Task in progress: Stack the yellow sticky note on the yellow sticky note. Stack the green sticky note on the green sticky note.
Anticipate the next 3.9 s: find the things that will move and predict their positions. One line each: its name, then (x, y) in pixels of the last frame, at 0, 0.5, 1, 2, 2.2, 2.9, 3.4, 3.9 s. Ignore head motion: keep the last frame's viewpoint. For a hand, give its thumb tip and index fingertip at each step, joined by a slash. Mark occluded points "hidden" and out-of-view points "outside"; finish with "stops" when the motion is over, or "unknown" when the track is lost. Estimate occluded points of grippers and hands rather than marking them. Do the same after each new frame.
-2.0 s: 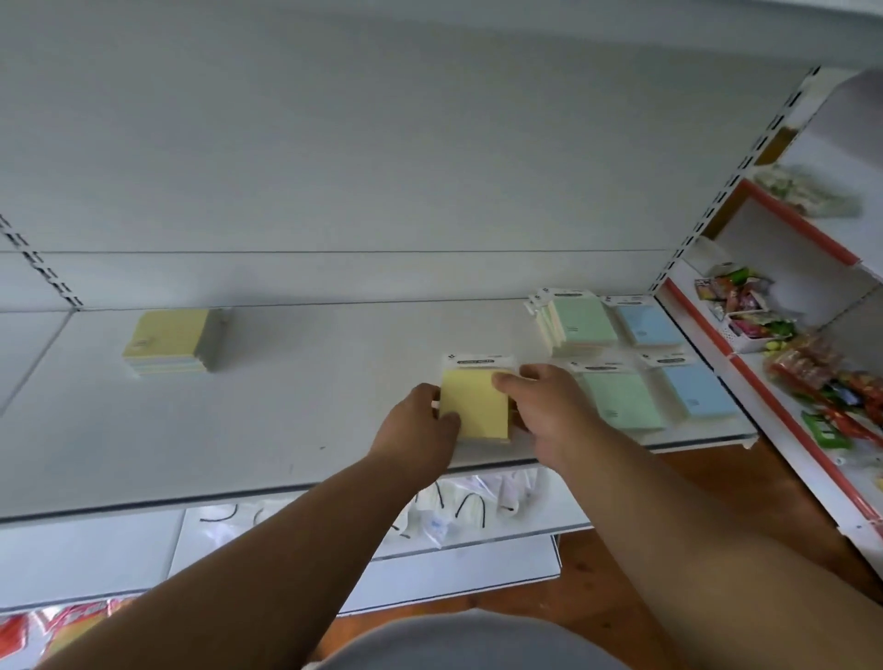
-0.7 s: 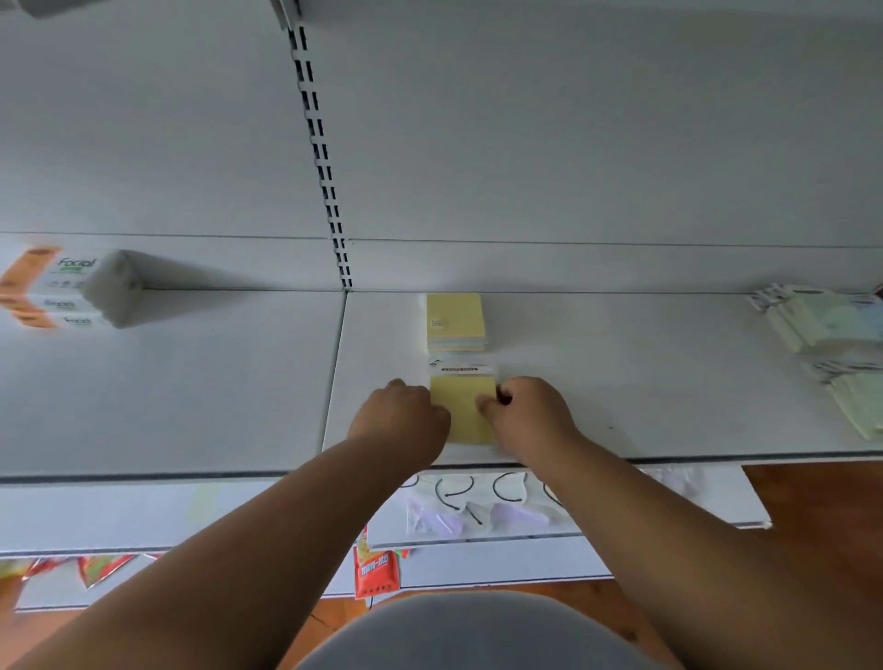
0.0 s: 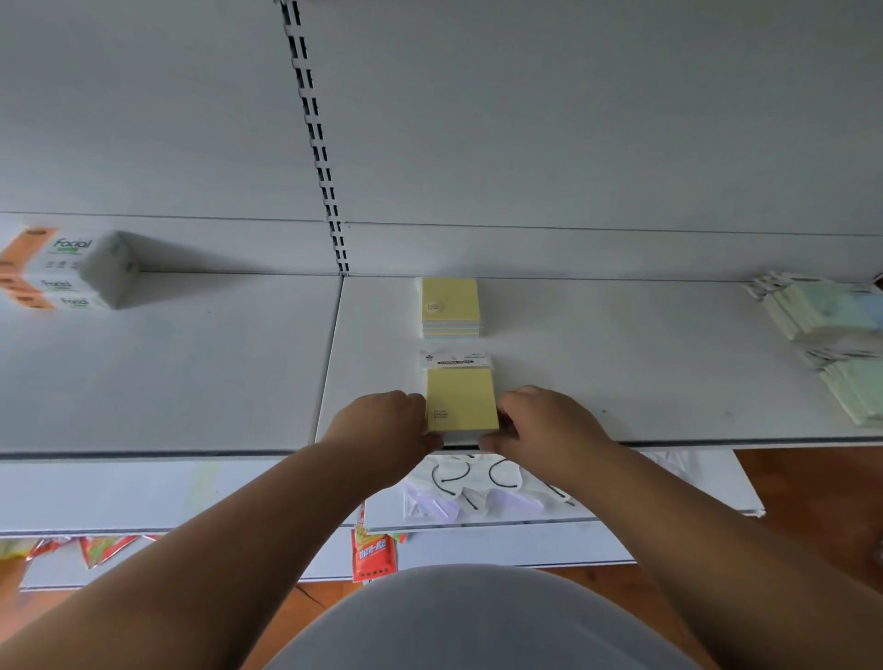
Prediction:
left hand: (441, 429)/(414, 423) (435, 425)/(411, 421) (436, 422)/(416, 424) (429, 368)/(423, 359) (422, 374)/(432, 373) (434, 364)/(445, 344) (686, 363)/(684, 344) (814, 330)/(799, 328)
right hand: (479, 436)/(505, 427) (477, 435)/(505, 431) (481, 434)/(508, 431) (503, 356)/(479, 348) (516, 367)/(477, 372) (535, 357)/(535, 336) (762, 335)/(747, 330) (847, 304)/(852, 304)

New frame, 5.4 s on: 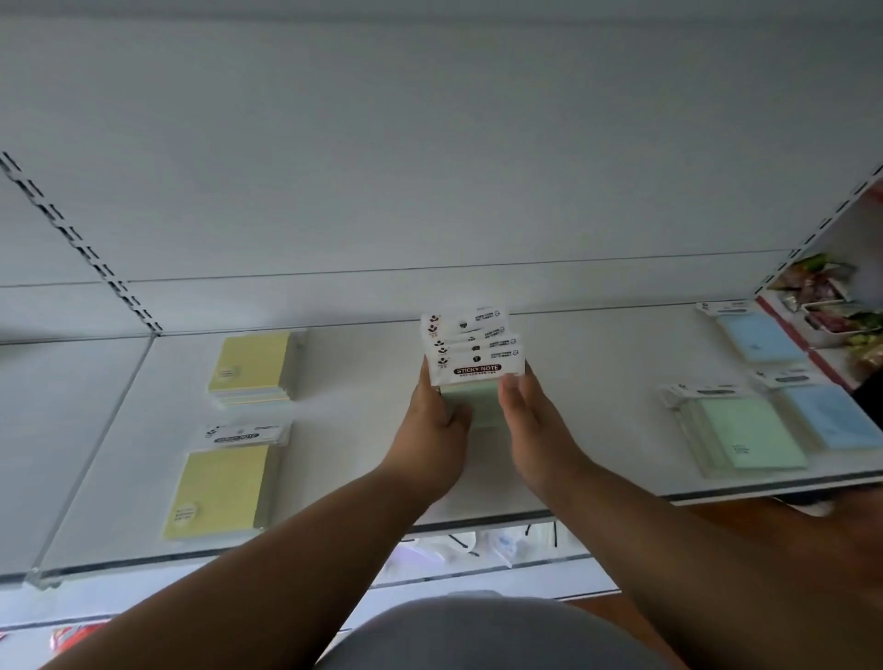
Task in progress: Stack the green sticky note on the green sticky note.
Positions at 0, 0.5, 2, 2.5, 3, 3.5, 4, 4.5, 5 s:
green sticky note stack: (473, 380) (487, 354) (498, 349) stops
left hand: (457, 416)/(463, 356) (468, 352)/(466, 367) (470, 382)/(454, 384) (466, 364)/(460, 343) (477, 378)/(481, 367) (470, 375)/(461, 357) (471, 399)/(486, 359) (477, 373)/(458, 372) (476, 373)/(457, 379)
right hand: (497, 372)/(483, 349) (503, 335)/(522, 373) (521, 383)/(546, 382) (545, 338)/(542, 342) (531, 363)/(522, 350) (542, 357)/(538, 364) (545, 367)/(533, 354) (530, 370)/(548, 381) (528, 378)/(547, 383)

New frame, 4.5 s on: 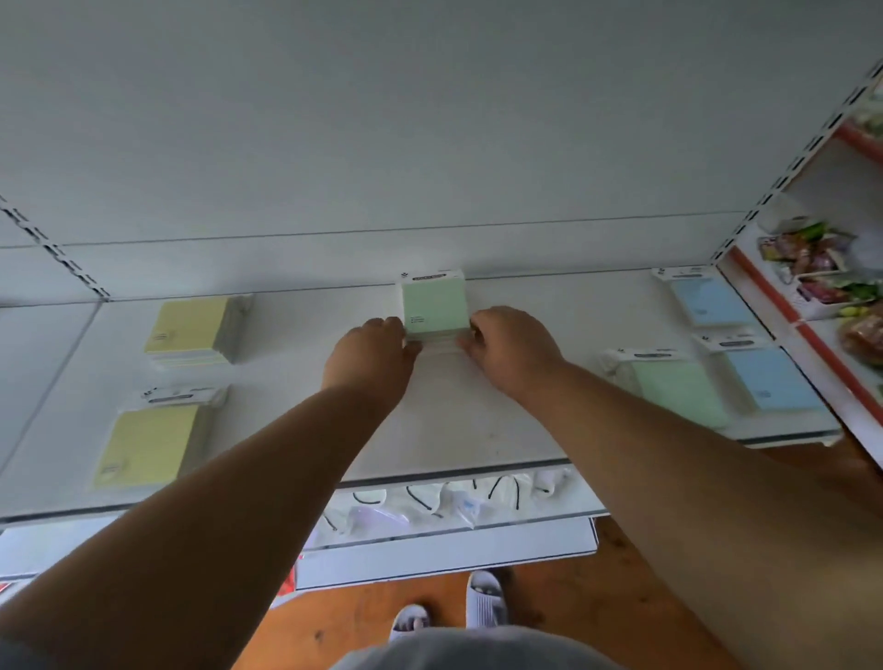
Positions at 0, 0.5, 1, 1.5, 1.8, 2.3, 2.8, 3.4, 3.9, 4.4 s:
green sticky note stack: (676, 388) (676, 388) (676, 388) (676, 388) (676, 388) (676, 388) (667, 392) (558, 383) (490, 399) (457, 407)
left hand: (412, 337)/(396, 336) (411, 337)/(395, 344) (392, 320)/(389, 310) (412, 314)/(416, 295) (411, 316)/(407, 314) (403, 352)/(408, 344) (640, 391)/(642, 401) (531, 402)/(527, 359) (458, 430)/(456, 378) (432, 412)/(427, 428)
right hand: (464, 334)/(482, 345) (465, 342)/(485, 348) (472, 292)/(460, 304) (456, 289)/(450, 295) (476, 282)/(444, 305) (506, 304)/(491, 316) (679, 383)/(695, 364) (570, 394)/(580, 357) (500, 416)/(509, 376) (469, 396)/(468, 395)

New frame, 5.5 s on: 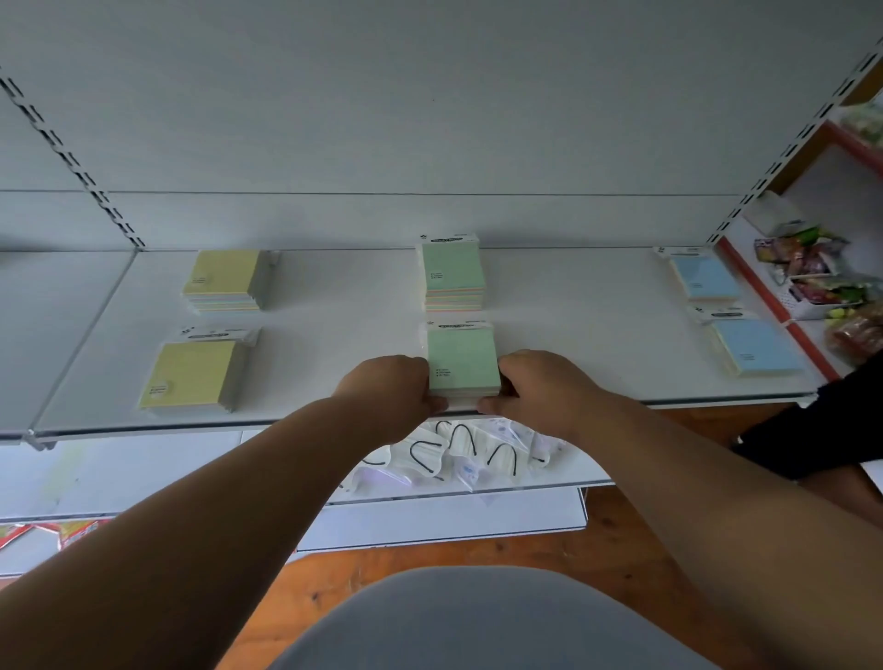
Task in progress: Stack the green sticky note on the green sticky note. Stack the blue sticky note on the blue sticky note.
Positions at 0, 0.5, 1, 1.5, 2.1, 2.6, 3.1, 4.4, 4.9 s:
blue sticky note stack: (704, 275) (704, 275) (704, 275) (704, 275) (704, 275) (704, 275) (705, 274) (633, 283) (642, 276)
left hand: (441, 394)/(418, 387) (440, 391)/(417, 396) (436, 392)/(413, 397) (413, 385)/(415, 355) (409, 367)/(416, 349) (637, 333)/(648, 328) (703, 282)/(705, 287) (612, 285)/(599, 289) (629, 298)/(604, 286)
right hand: (477, 404)/(503, 393) (484, 397)/(521, 401) (487, 399)/(514, 398) (510, 364)/(511, 359) (512, 363)/(509, 358) (701, 305)/(702, 300) (722, 273)/(727, 267) (659, 267)/(666, 289) (651, 295)/(686, 288)

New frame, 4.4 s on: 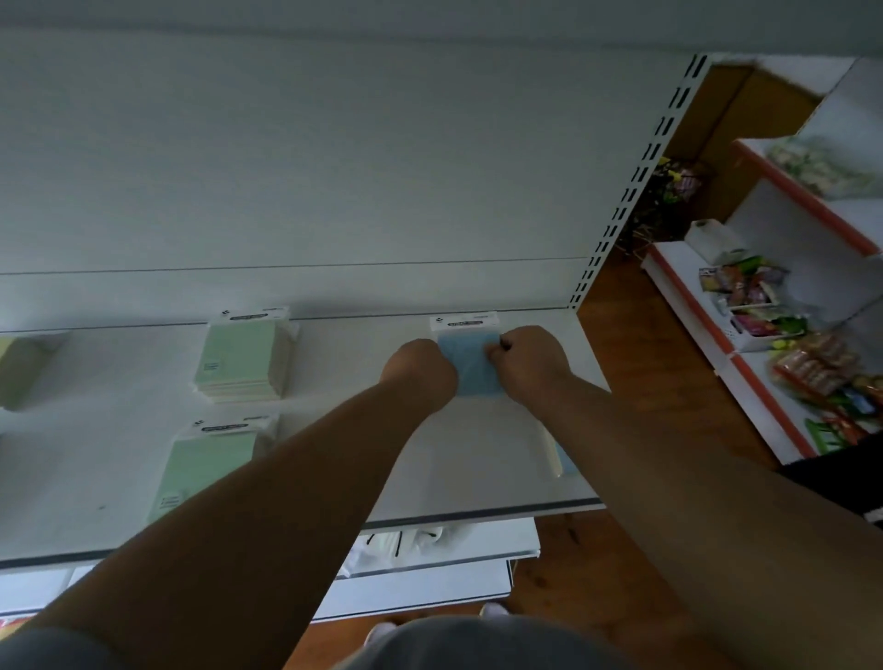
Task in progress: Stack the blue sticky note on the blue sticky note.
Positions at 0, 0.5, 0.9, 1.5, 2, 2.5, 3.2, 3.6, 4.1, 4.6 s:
blue sticky note stack: (559, 453) (559, 453) (559, 453) (559, 453) (566, 430) (522, 430) (486, 454) (488, 455) (503, 458) (502, 457)
left hand: (434, 365)/(430, 365) (454, 379)/(435, 363) (461, 374)/(438, 355) (468, 385)/(443, 367) (540, 419)/(522, 409) (480, 442)/(479, 418) (444, 452)/(442, 474) (452, 483)/(436, 476) (476, 486)/(458, 476) (475, 488)/(458, 476)
right hand: (491, 342)/(500, 367) (481, 375)/(520, 366) (491, 384)/(507, 363) (516, 376)/(528, 356) (576, 419)/(595, 391) (528, 427)/(538, 401) (521, 429)/(519, 445) (508, 456)/(529, 462) (524, 491)/(534, 473) (525, 493)/(538, 478)

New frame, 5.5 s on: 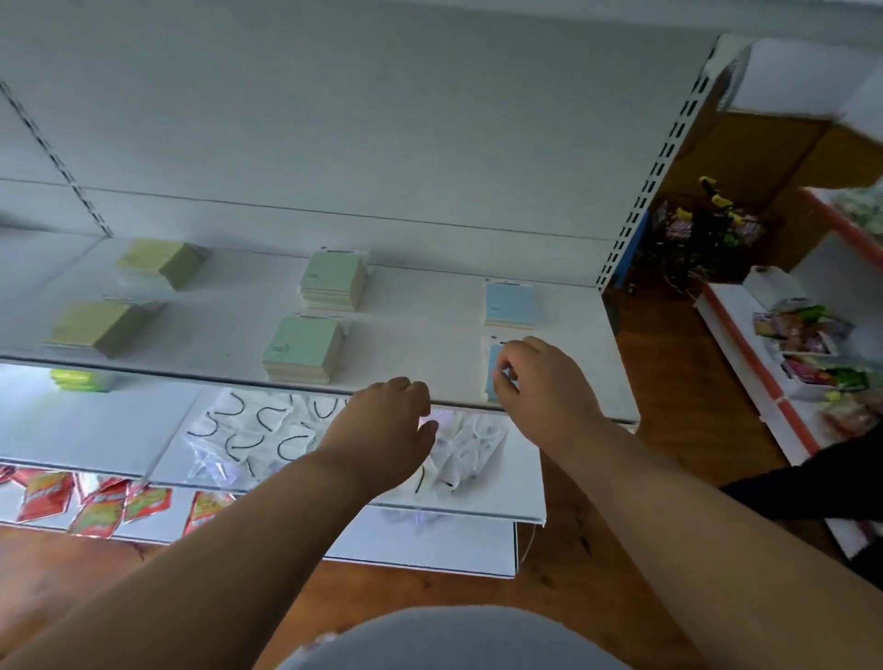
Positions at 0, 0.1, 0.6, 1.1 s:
blue sticky note stack: (497, 369) (497, 369) (514, 369) (515, 370)
left hand: (436, 414)/(427, 406) (430, 417)/(422, 408) (486, 390)/(479, 380) (480, 386)/(476, 387)
right hand: (497, 371)/(504, 373) (507, 380)/(507, 367) (540, 400)/(550, 397) (542, 394)/(548, 397)

